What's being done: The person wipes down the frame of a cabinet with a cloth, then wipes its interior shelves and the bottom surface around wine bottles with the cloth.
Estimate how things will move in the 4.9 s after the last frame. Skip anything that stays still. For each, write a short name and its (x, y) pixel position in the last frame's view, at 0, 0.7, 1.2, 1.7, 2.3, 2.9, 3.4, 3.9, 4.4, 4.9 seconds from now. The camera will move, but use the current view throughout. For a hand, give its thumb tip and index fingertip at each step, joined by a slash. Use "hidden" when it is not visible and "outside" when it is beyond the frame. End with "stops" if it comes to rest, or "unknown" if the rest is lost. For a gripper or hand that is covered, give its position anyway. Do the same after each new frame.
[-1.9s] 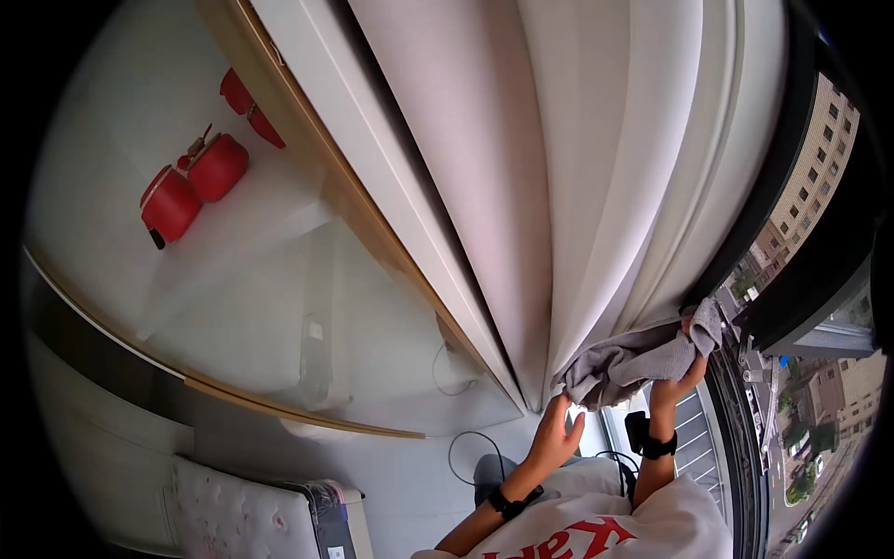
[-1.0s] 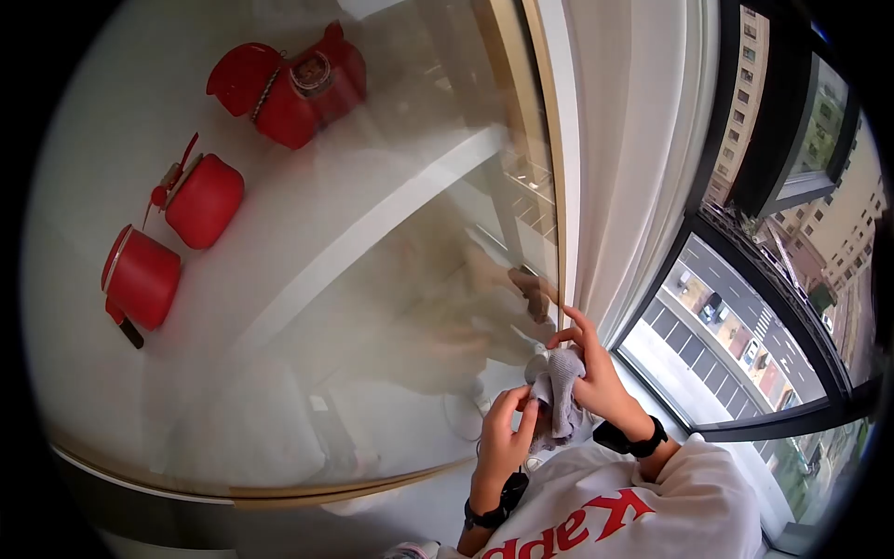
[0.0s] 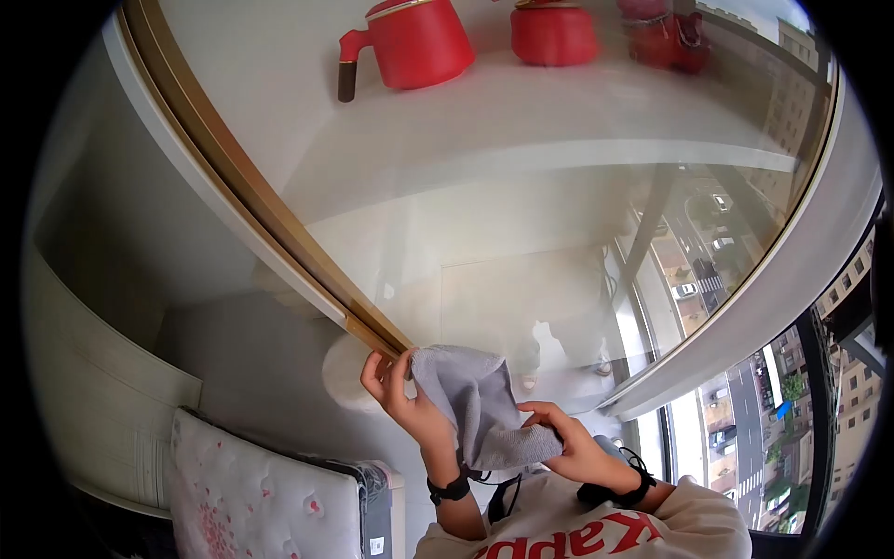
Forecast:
grey cloth: (478, 409) (445, 409) (442, 504) outside outside outside outside outside (584, 497) (510, 340)
gold-framed glass cabinet door: (496, 210) (533, 171) (541, 169) (603, 353) (730, 481) (746, 476) (715, 493) (715, 458) (703, 461) (703, 461)
left hand: (424, 362)/(414, 352) (405, 409)/(398, 380) (399, 497)/(389, 461) outside outside outside outside (641, 554)/(640, 550) (578, 477)/(584, 470) (512, 368)/(505, 341)
right hand: (543, 457)/(521, 406) (390, 404)/(376, 352) (406, 489)/(387, 461) outside outside outside outside/(712, 557) (661, 550)/(686, 541) (611, 494)/(606, 484) (526, 354)/(536, 327)

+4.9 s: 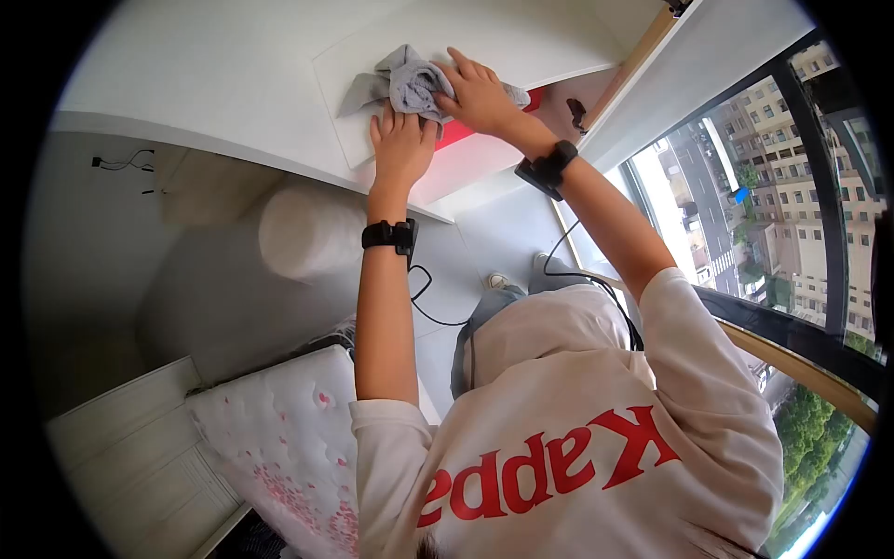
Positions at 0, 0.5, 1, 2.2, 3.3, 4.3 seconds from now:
grey cloth: (412, 87) (417, 95) (509, 296) (525, 269) (494, 194) (497, 196)
left hand: (428, 120)/(408, 94) (442, 122)/(414, 97) (513, 319)/(506, 316) (503, 292)/(505, 288) (473, 185)/(476, 177) (495, 195)/(493, 179)
right hand: (438, 94)/(439, 56) (452, 106)/(436, 80) (537, 304)/(524, 293) (540, 243)/(542, 243) (505, 177)/(507, 170) (497, 196)/(499, 192)

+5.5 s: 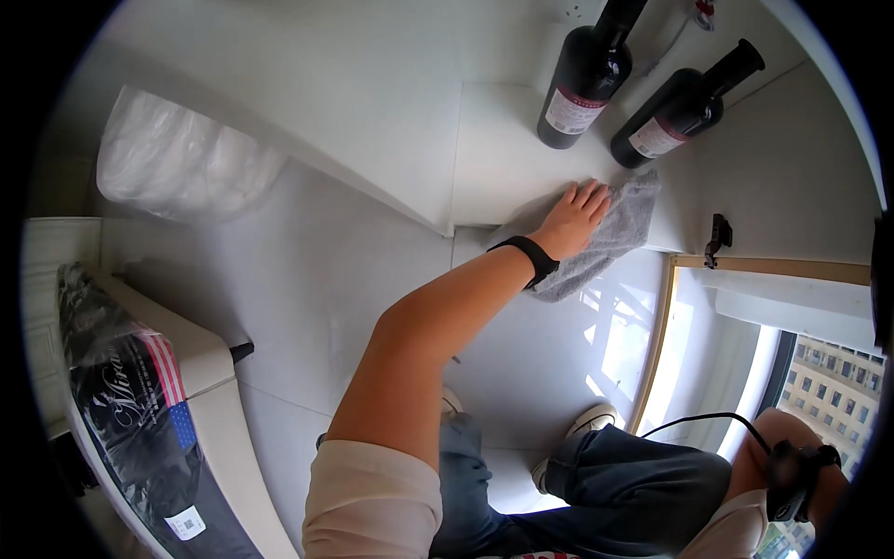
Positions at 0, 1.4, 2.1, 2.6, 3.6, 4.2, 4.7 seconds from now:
grey cloth: (594, 238) (596, 238) (607, 257) (608, 234) (595, 222) (519, 188) (635, 213)
left hand: (587, 239)/(607, 198) (590, 212)/(608, 194) (606, 234)/(620, 229) (596, 212)/(608, 193) (571, 206)/(569, 189) (498, 171)/(495, 143) (605, 269)/(637, 231)
right hand: (746, 515)/(729, 497) (752, 364)/(747, 347) (620, 272)/(611, 233) (587, 242)/(596, 214) (617, 235)/(635, 207) (566, 233)/(568, 201) (668, 220)/(673, 210)

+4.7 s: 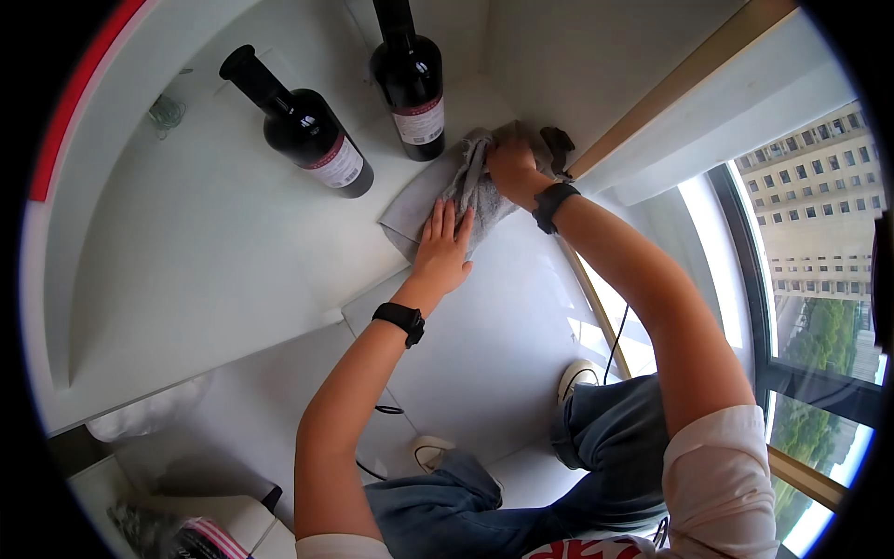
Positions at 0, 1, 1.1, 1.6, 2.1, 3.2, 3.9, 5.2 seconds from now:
grey cloth: (461, 193) (483, 180) (474, 192) (410, 219) (421, 210) (447, 198) (449, 196) hidden
left hand: (468, 261)/(468, 210) (481, 242)/(485, 212) (455, 254)/(471, 234) (351, 243)/(346, 222) (398, 246)/(367, 208) (443, 247)/(427, 201) (444, 245)/(427, 201) unknown
right hand: (500, 171)/(501, 159) (492, 188)/(496, 145) (502, 209)/(502, 168) (471, 187)/(470, 159) (463, 177)/(465, 153) (464, 140)/(459, 125) (470, 141)/(467, 115) (477, 156)/(469, 144)

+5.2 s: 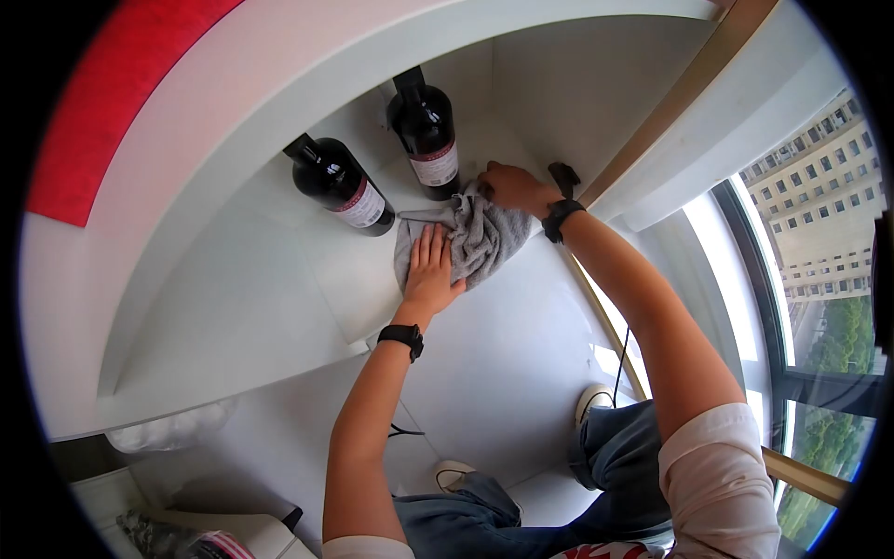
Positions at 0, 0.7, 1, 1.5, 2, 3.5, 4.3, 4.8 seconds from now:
grey cloth: hidden (467, 240) (465, 239) (467, 235) (466, 238) (457, 241) (401, 279) (433, 291)
right hand: (490, 194)/(481, 183) (485, 196)/(471, 163) (479, 191)/(475, 158) (479, 188)/(473, 158) (477, 191)/(473, 164) (503, 228)/(494, 192) (457, 280)/(424, 254) (446, 286)/(449, 268)

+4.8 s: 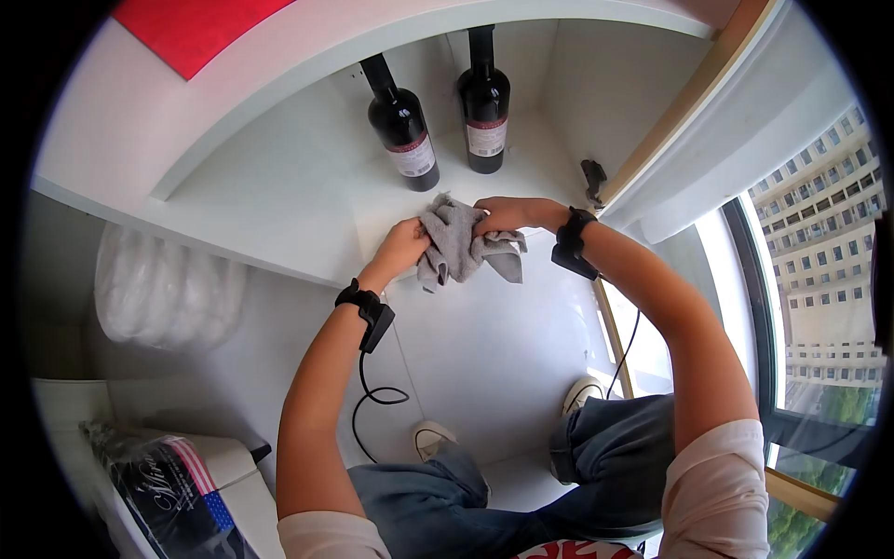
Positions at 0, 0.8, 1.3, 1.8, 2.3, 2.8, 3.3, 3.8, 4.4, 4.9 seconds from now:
grey cloth: (461, 242) (445, 202) (461, 225) (435, 249) (410, 225) (383, 208) (369, 181) (384, 207) (425, 242) (488, 204)
left hand: (431, 232)/(435, 225) (427, 227)/(413, 196) (443, 258)/(448, 232) (384, 234)/(379, 232) (361, 198)/(361, 190) (368, 194)/(364, 190) (383, 190)/(362, 160) (390, 193)/(378, 180) (423, 227)/(417, 230) (483, 247)/(480, 223)
right hand: (475, 235)/(479, 226) (478, 235)/(453, 212) (475, 236)/(461, 226) (462, 231)/(453, 227) (471, 248)/(437, 240) (408, 263)/(382, 247) (383, 228)/(372, 216) (402, 249)/(377, 228) (449, 255)/(448, 243) (523, 205)/(513, 189)

